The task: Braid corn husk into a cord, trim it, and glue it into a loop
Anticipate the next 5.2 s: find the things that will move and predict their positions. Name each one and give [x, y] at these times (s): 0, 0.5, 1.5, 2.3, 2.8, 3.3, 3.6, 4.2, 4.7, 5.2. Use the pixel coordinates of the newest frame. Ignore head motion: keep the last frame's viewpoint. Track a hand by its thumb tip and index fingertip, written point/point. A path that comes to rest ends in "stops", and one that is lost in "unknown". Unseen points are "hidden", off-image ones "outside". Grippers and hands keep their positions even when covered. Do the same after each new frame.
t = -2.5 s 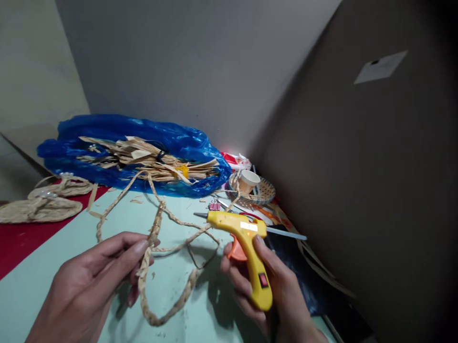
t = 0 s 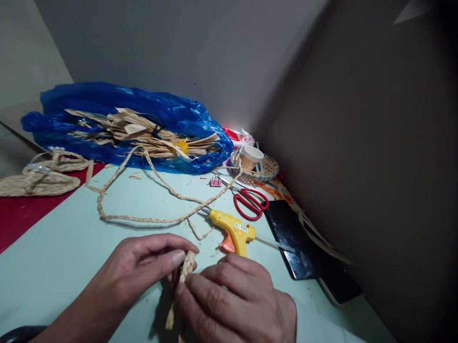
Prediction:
short braided corn husk cord: [185, 272] [176, 279] [186, 240] [178, 244] [183, 239] [199, 284] [193, 288] [196, 295] [215, 248] [219, 250]
right hand: [184, 292]/[174, 285] [207, 273]/[194, 255] [213, 239]/[214, 243] [197, 263]/[206, 269] [194, 262]/[201, 267] [192, 275]/[193, 265] [194, 307]/[198, 277] outside/[206, 313] [218, 248]/[225, 244] [219, 248]/[228, 243]

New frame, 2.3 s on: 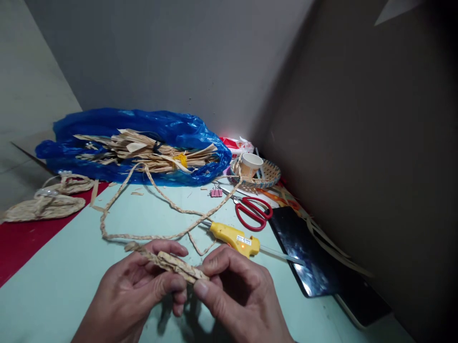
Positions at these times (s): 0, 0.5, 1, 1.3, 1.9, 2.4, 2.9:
short braided corn husk cord: [174, 264] [179, 258] [192, 310] [190, 313] [192, 322] [211, 267] [214, 270]
right hand: [193, 285]/[204, 290] [189, 284]/[200, 288] [184, 300]/[187, 288] [182, 340]/[193, 301] outside [213, 267]/[221, 262] [214, 268]/[223, 262]

